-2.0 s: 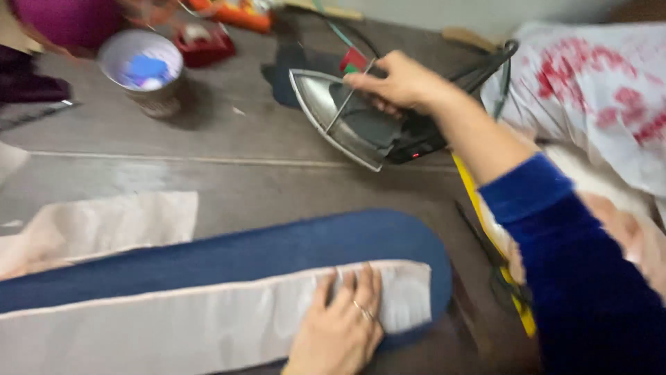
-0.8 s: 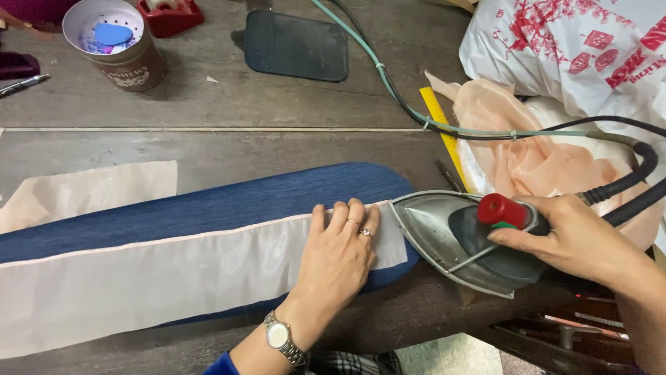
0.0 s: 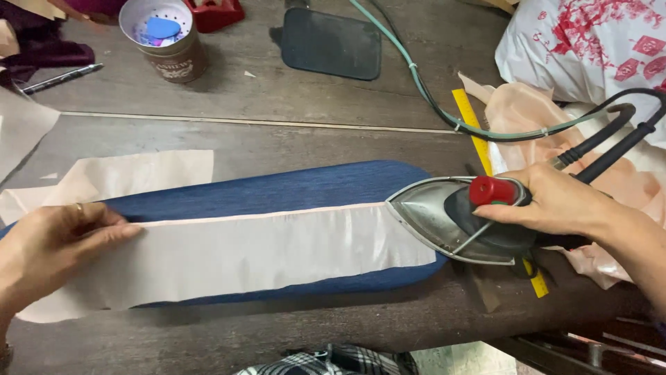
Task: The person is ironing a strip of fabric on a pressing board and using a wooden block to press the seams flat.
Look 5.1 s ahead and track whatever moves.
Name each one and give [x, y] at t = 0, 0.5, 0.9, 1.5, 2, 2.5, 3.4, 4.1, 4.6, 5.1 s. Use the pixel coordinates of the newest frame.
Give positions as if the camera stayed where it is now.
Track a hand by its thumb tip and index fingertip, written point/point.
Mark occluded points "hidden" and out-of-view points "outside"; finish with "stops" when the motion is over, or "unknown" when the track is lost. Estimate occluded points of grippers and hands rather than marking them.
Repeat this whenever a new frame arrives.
steam iron with red knob: [468, 219] [408, 218] [319, 224] [126, 244] [51, 250] [272, 230] [482, 162] [332, 59] stops
dark wooden block: [484, 286] [484, 286] [484, 286] [484, 286] [484, 286] [484, 286] [484, 286] [470, 258] [461, 238] [357, 202]
pale sheer fabric strip: [234, 255] [216, 264] [152, 284] [70, 331] [62, 335] [179, 274] [251, 237] [251, 237] [228, 244] [212, 267]
left hand: [138, 231]/[130, 245] [95, 235]/[88, 252] [23, 248]/[1, 263] outside outside [5, 258]/outside unknown
right hand: [480, 212]/[513, 219] [407, 215]/[436, 219] [288, 228]/[324, 222] [4, 250]/[78, 244] outside [204, 234]/[280, 219] [476, 117]/[494, 85] [333, 30]/[350, 28] [449, 235]/[463, 204] [375, 223]/[357, 172]

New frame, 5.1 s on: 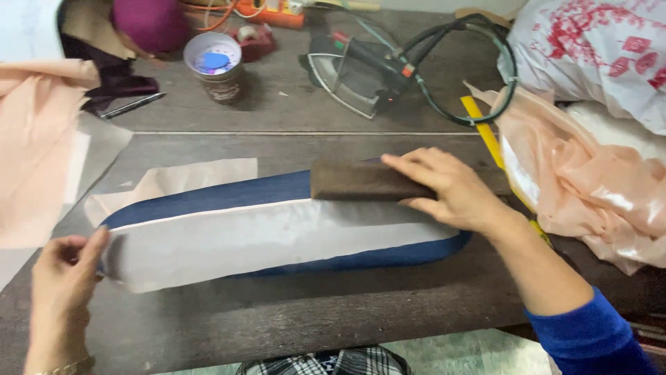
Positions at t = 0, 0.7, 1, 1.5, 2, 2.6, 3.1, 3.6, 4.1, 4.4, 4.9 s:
dark wooden block: [390, 181] [230, 186] [170, 221] [158, 204] [232, 209] [426, 167] [487, 238] [492, 264] stops
pale sheer fabric strip: [276, 237] [248, 251] [248, 251] [248, 251] [248, 251] [274, 240] [288, 228] [356, 221] [374, 243] [330, 250] [292, 242]
left hand: [103, 232]/[90, 243] [65, 235]/[89, 249] [57, 245]/[87, 252] [43, 240]/[54, 234] [68, 246]/[69, 236] [125, 235]/[116, 229] [140, 220]/[146, 208] [323, 203]/[349, 183] [355, 251]/[330, 256] [226, 264]/[191, 269] [128, 235]/[117, 261]
right hand: [404, 202]/[388, 159] [257, 214]/[217, 163] [180, 242]/[136, 203] [155, 208]/[162, 178] [234, 229]/[226, 181] [430, 191]/[442, 158] [473, 222]/[488, 206] [370, 216]/[383, 161] [422, 194]/[415, 187] [488, 183]/[486, 184] [454, 196]/[453, 198]

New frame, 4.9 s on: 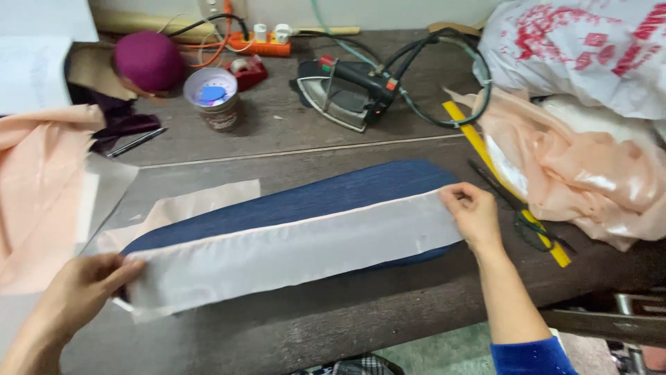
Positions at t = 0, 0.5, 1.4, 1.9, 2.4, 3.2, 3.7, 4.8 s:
steam iron with red knob: [343, 94] [343, 94] [343, 94] [339, 93] [353, 102] [466, 211] [361, 214] [250, 237]
pale sheer fabric strip: [297, 252] [299, 251] [302, 255] hidden hidden [296, 256] [293, 250] [303, 266]
left hand: [141, 262]/[132, 288] [149, 254]/[146, 257] [153, 262]/[140, 279] unknown
right hand: [441, 193]/[441, 195] [439, 195]/[439, 195] [441, 190]/[448, 189] [359, 79]/[364, 66] [344, 75]/[362, 81] [477, 196]/[478, 189] [344, 212]/[379, 205] [186, 248]/[237, 229]

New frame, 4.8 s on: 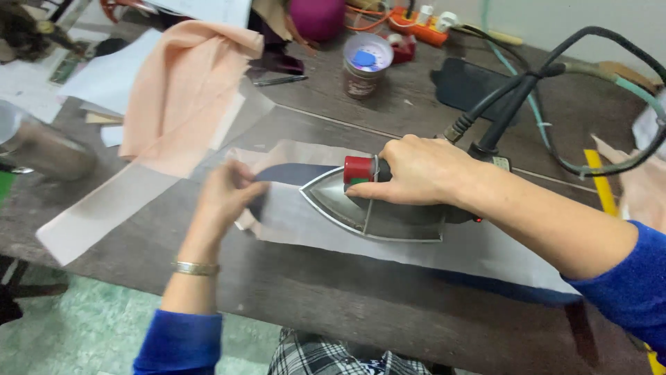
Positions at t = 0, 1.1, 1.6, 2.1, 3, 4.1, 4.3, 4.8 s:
steam iron with red knob: [383, 203] [548, 133] [487, 92] stops
dark wooden block: [583, 333] [583, 333] [583, 333] [583, 333] [360, 189] [472, 215] [501, 218] [621, 228]
pale sheer fabric strip: [401, 250] [406, 237] stops
right hand: [353, 189]/[400, 191] [556, 103]/[561, 115] [528, 81]/[537, 68] [578, 271]/[601, 258] [349, 210]/[343, 164] [456, 234]/[458, 192] [488, 236]/[489, 192] [608, 250]/[637, 230]

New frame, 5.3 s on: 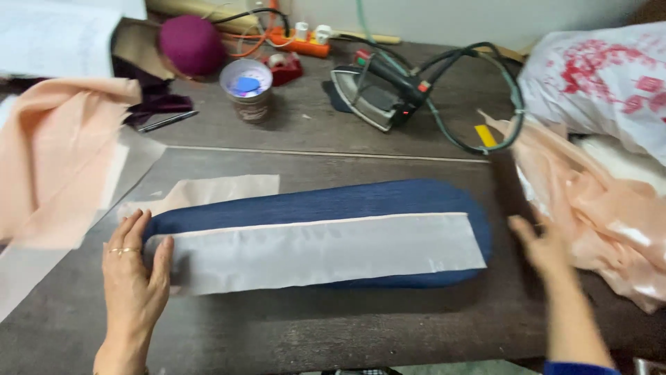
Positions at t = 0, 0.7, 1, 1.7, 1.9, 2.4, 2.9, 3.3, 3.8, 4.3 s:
dark wooden block: [515, 214] [210, 232] [203, 239] [495, 207] [528, 258] [499, 269] stops
pale sheer fabric strip: [317, 253] [317, 253] [317, 253] [317, 253] [317, 253] [305, 256] [253, 265] [78, 284] [32, 246] [43, 248]
pale sheer fabric strip: [126, 257] [126, 257] [126, 257] [126, 257] [126, 257] [126, 257] [126, 257] [126, 257] [126, 257] [69, 243]
left hand: [166, 243]/[148, 214] [76, 275]/[73, 257] [102, 262]/[89, 239] [139, 248]/[123, 229] [137, 246]/[124, 227] [151, 251]/[136, 243] [40, 318]/[29, 327] outside [11, 282]/[3, 275] [41, 214]/[43, 209]
right hand: [513, 220]/[529, 208] [228, 256]/[199, 208] [216, 257]/[190, 209] [487, 236]/[505, 202] [507, 249]/[536, 234] [482, 216]/[485, 201] [362, 189]/[364, 187] [123, 148]/[133, 152] [96, 129]/[102, 122] [44, 208]/[41, 195]

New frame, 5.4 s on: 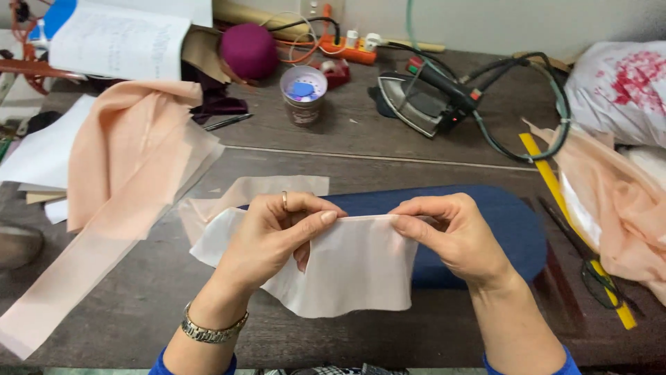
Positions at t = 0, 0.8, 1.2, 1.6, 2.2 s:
pale sheer fabric strip: [328, 266] [350, 228] [392, 253] [371, 257] [371, 257]
left hand: [332, 217]/[337, 216] [402, 258]/[426, 236] [330, 216]/[350, 205] [243, 237]/[249, 211] [246, 217]/[245, 222]
right hand: [389, 222]/[385, 228] [471, 218]/[435, 213] [453, 259]/[448, 254] [501, 241]/[498, 242] [525, 239]/[520, 236]

